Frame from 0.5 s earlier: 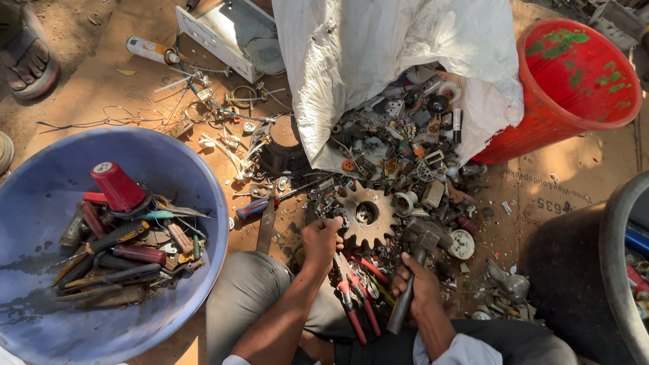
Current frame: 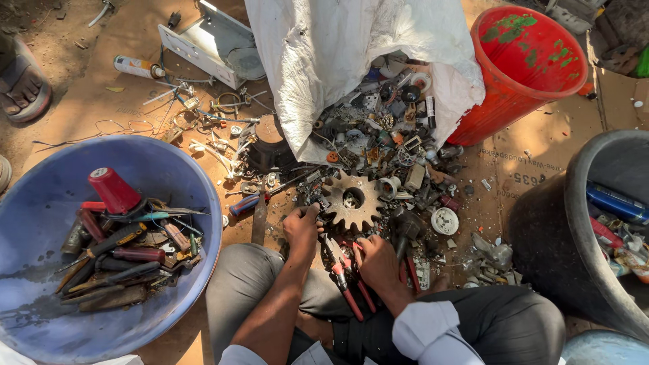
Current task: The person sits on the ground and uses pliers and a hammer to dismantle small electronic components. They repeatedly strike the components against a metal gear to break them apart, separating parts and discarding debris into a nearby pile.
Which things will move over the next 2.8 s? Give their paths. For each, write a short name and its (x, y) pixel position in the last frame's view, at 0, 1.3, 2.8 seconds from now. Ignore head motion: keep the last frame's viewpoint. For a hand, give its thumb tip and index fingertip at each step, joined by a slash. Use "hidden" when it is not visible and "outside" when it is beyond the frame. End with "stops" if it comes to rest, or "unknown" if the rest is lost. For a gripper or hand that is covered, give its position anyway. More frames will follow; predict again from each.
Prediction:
right hand: (357, 248)/(361, 241) (342, 244)/(346, 241) (423, 266)/(417, 252)

